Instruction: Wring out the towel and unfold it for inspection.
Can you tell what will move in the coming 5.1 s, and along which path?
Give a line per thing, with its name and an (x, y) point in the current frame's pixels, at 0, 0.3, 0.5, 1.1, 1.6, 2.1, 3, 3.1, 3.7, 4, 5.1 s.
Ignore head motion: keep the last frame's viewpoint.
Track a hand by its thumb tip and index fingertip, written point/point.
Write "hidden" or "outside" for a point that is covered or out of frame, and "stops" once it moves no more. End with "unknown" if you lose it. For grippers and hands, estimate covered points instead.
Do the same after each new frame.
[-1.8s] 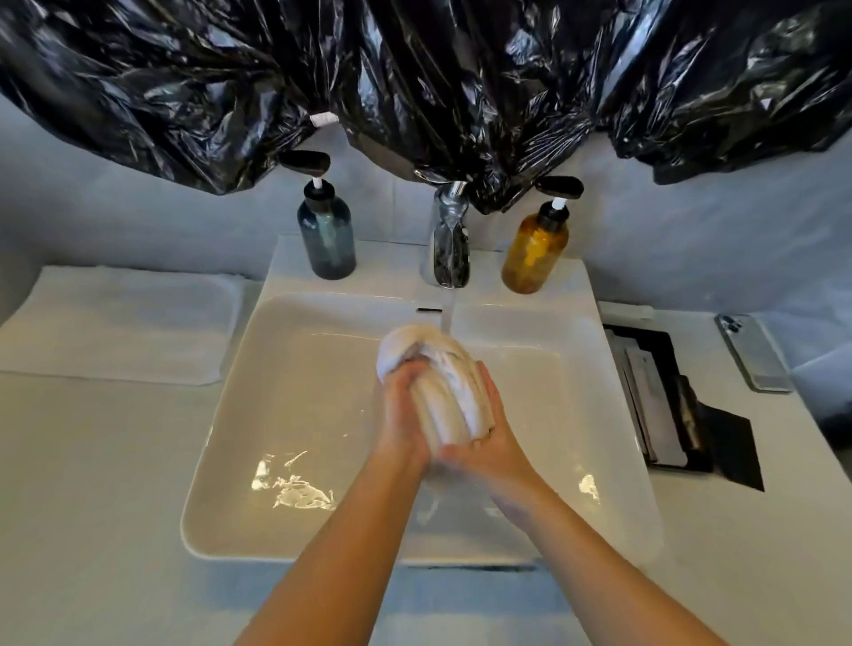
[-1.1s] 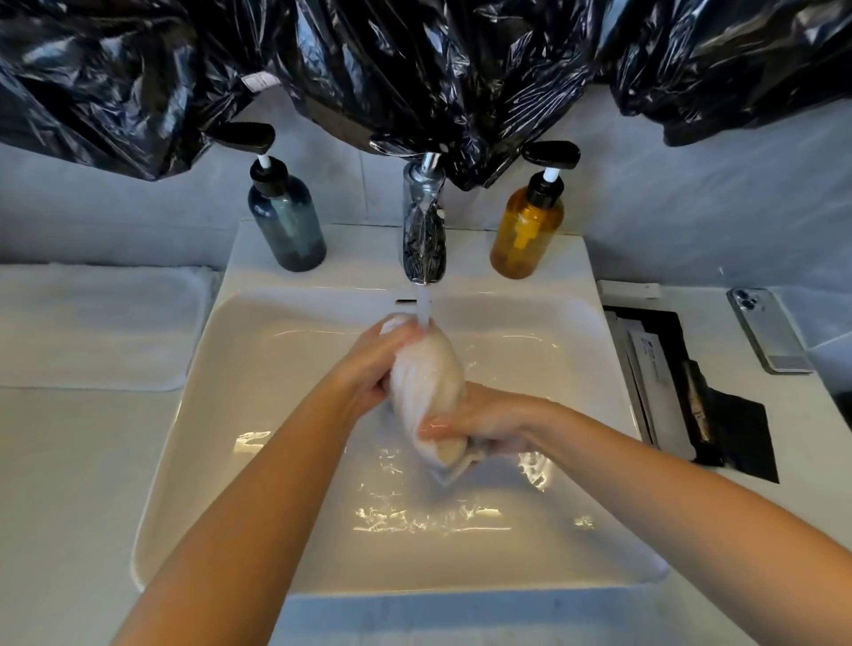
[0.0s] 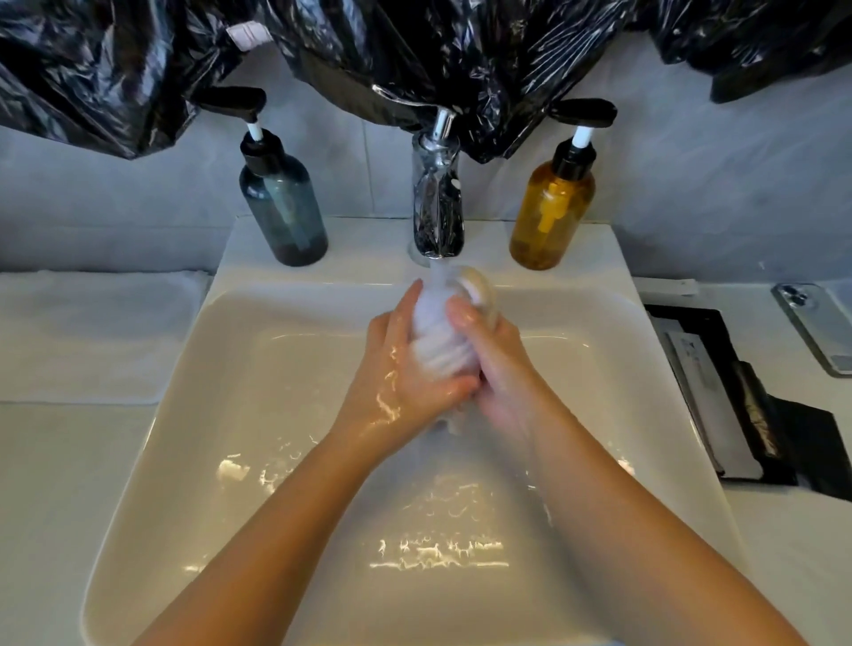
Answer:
white towel with orange lettering: (447, 333) (439, 343) (437, 351) (449, 351) (439, 344) (434, 336) (432, 346) (432, 351) (418, 358) (436, 348) (443, 371)
left hand: (481, 374)/(424, 279) (452, 412)/(456, 391) (440, 422)/(444, 411) (443, 398)/(419, 351) (418, 427)/(442, 393) (414, 372)/(397, 283) (413, 359)/(443, 363) (408, 333)/(451, 360) (384, 331)/(435, 362) (412, 369)/(403, 341) (430, 322)/(438, 333)
right hand: (442, 298)/(436, 302) (457, 297)/(434, 307) (463, 313)/(415, 313) (471, 294)/(450, 302) (449, 317)/(426, 304) (438, 280)/(433, 291) (443, 289)/(447, 284) (446, 283)/(451, 282) (448, 299)/(436, 292) (488, 296)/(435, 312) (455, 364)/(446, 339)

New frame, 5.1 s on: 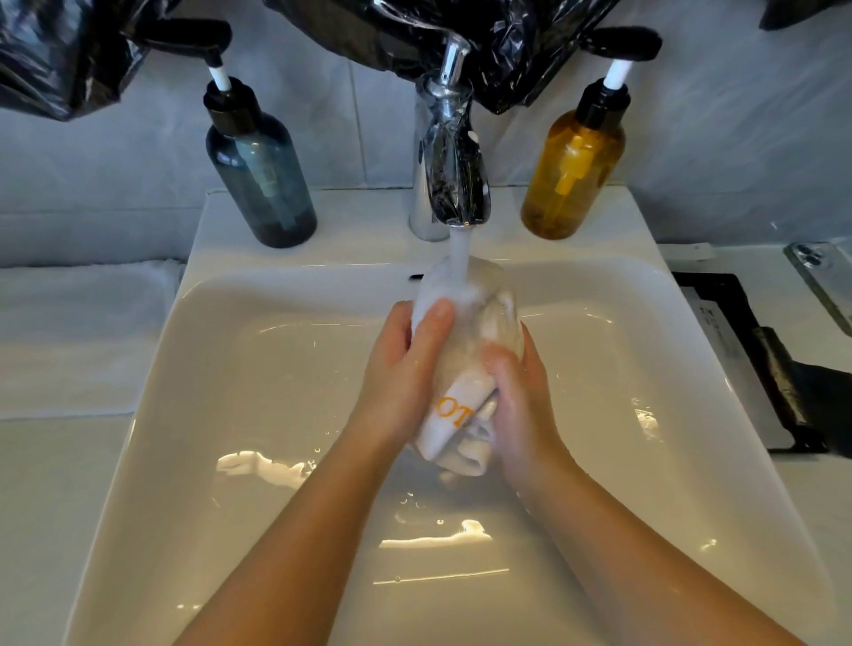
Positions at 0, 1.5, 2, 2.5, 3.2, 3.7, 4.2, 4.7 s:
white towel with orange lettering: (462, 360) (461, 349) (454, 329) (471, 345) (461, 335) (446, 346) (457, 341) (445, 344)
left hand: (447, 305)/(452, 317) (447, 301)/(431, 273) (469, 313)/(446, 289) (482, 329)/(438, 287) (455, 329)/(425, 302) (406, 301)/(430, 303) (414, 305)/(429, 289) (411, 311)/(414, 294)
right hand: (476, 350)/(461, 322) (462, 325)/(462, 296) (476, 315)/(459, 293) (490, 324)/(454, 310) (464, 324)/(451, 307) (461, 332)/(444, 312) (472, 326)/(478, 296) (475, 334)/(468, 293)

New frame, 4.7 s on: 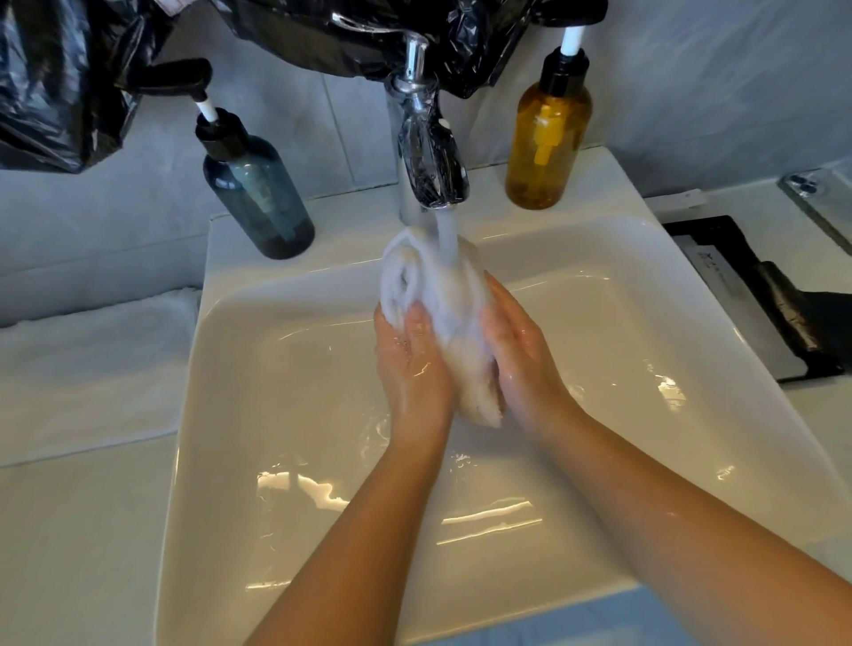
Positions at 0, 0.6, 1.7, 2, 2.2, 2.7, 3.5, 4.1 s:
white towel with orange lettering: (450, 322) (460, 315) (454, 315) (445, 311) (454, 311) (460, 307) (460, 302) (453, 287)
left hand: (413, 295)/(414, 281) (477, 314)/(442, 280) (458, 378)/(447, 359) (444, 342)/(397, 308) (470, 360)/(425, 315) (458, 379)/(452, 380) (480, 372)/(468, 304) (380, 280)/(420, 281)
right hand: (476, 308)/(465, 272) (468, 302)/(452, 294) (465, 239)/(435, 259) (457, 233)/(435, 268) (455, 269)/(449, 273) (467, 245)/(435, 260) (463, 233)/(434, 264) (485, 239)/(464, 217)

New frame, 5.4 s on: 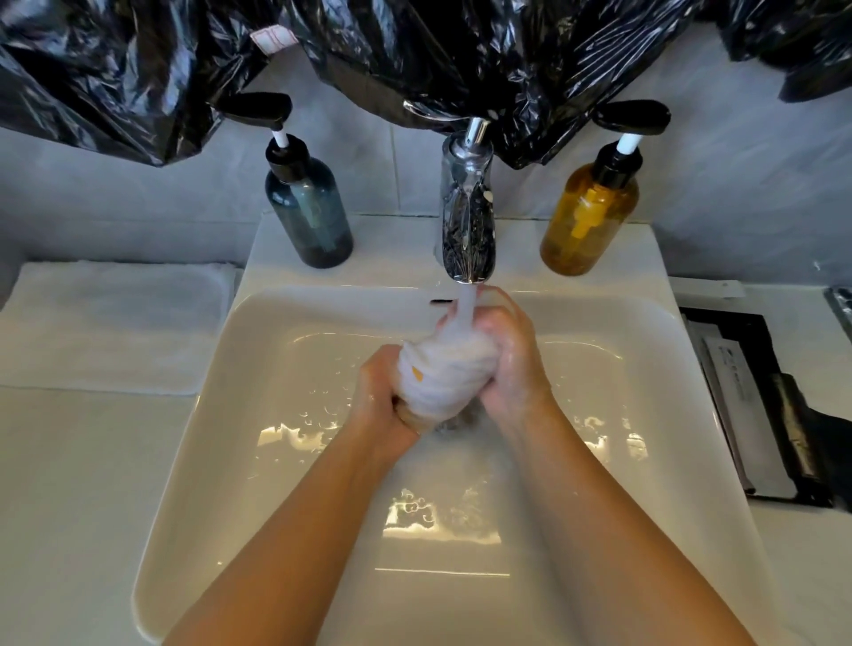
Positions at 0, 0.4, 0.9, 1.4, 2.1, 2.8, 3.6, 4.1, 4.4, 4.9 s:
white towel with orange lettering: (447, 366) (445, 352) (457, 368) (462, 377) (475, 377) (466, 396) (470, 379) (461, 373) (469, 351) (460, 381)
left hand: (413, 352)/(447, 358) (448, 386)/(432, 350) (419, 310)/(466, 344) (417, 312)/(457, 342) (444, 340)/(460, 337) (443, 322)/(451, 326) (452, 328)/(468, 326) (452, 344)/(462, 339) (473, 353)/(445, 319) (436, 335)/(458, 343)
right hand: (464, 325)/(456, 313) (475, 311)/(430, 337) (488, 348)/(473, 349) (497, 362)/(480, 351) (516, 365)/(493, 358) (498, 358)/(487, 360) (483, 357)/(491, 323) (501, 338)/(444, 339) (486, 339)/(472, 324) (463, 353)/(451, 334)

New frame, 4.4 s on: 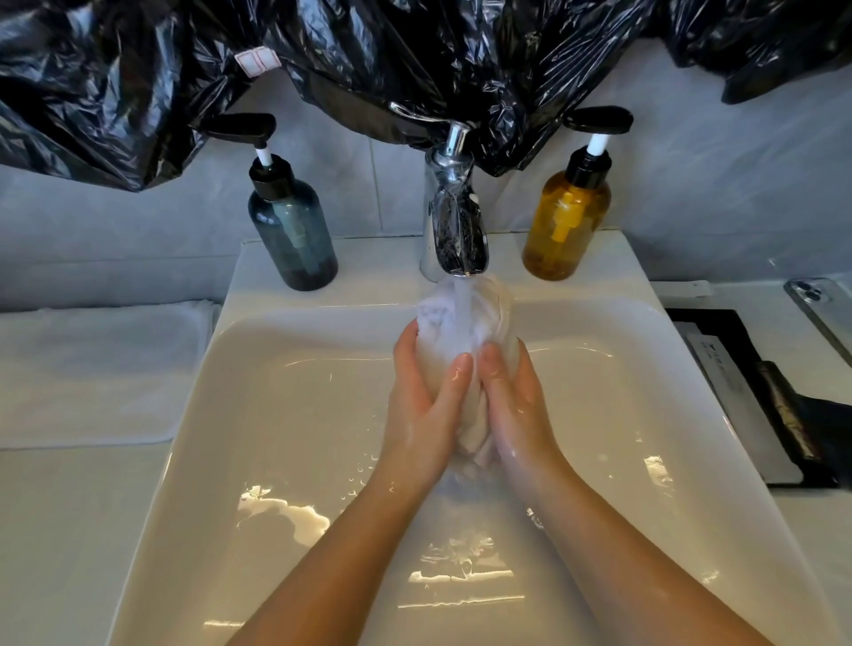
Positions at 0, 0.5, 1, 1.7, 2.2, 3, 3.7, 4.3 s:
white towel with orange lettering: (467, 357) (460, 389) (454, 385) (464, 385) (453, 386) (468, 404) (455, 373) (444, 375)
left hand: (473, 356)/(439, 328) (432, 343)/(455, 350) (418, 341)/(463, 352) (429, 334)/(433, 308) (422, 335)/(434, 327) (450, 338)/(454, 339) (446, 456)/(455, 405) (435, 416)/(399, 373)
right hand: (483, 342)/(466, 332) (462, 357)/(446, 344) (455, 400)/(461, 327) (475, 338)/(428, 351) (484, 334)/(447, 345) (477, 320)/(454, 330) (468, 316)/(431, 321) (478, 296)/(453, 322)

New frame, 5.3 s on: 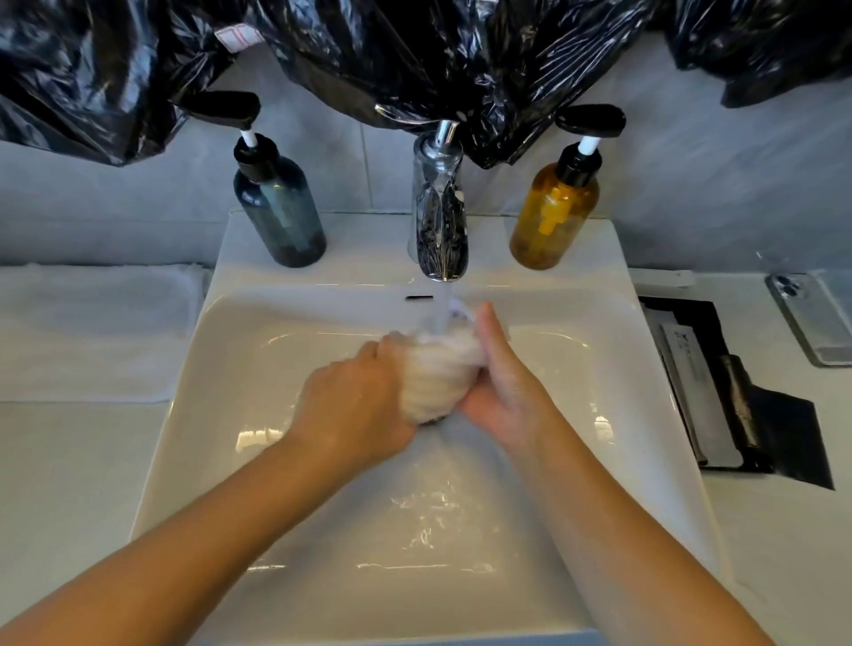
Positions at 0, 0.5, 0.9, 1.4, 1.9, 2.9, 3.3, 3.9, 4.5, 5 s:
white towel with orange lettering: (438, 366) (437, 373) (436, 363) (429, 364) (436, 353) (434, 357) (440, 357) (420, 364) (419, 357) (456, 344)
left hand: (413, 395)/(402, 344) (425, 459)/(446, 425) (417, 415)/(422, 377) (438, 419)/(431, 339) (428, 422)/(439, 373) (428, 425)/(434, 382) (381, 382)/(392, 337) (417, 387)/(414, 365) (424, 418)/(413, 413) (451, 407)/(445, 391)
right hand: (470, 302)/(430, 313) (433, 329)/(417, 324) (444, 304)/(450, 298) (442, 340)/(437, 309) (443, 306)/(428, 292) (436, 304)/(430, 302) (463, 310)/(462, 307) (435, 316)/(434, 294) (442, 313)/(428, 292) (492, 292)/(474, 285)

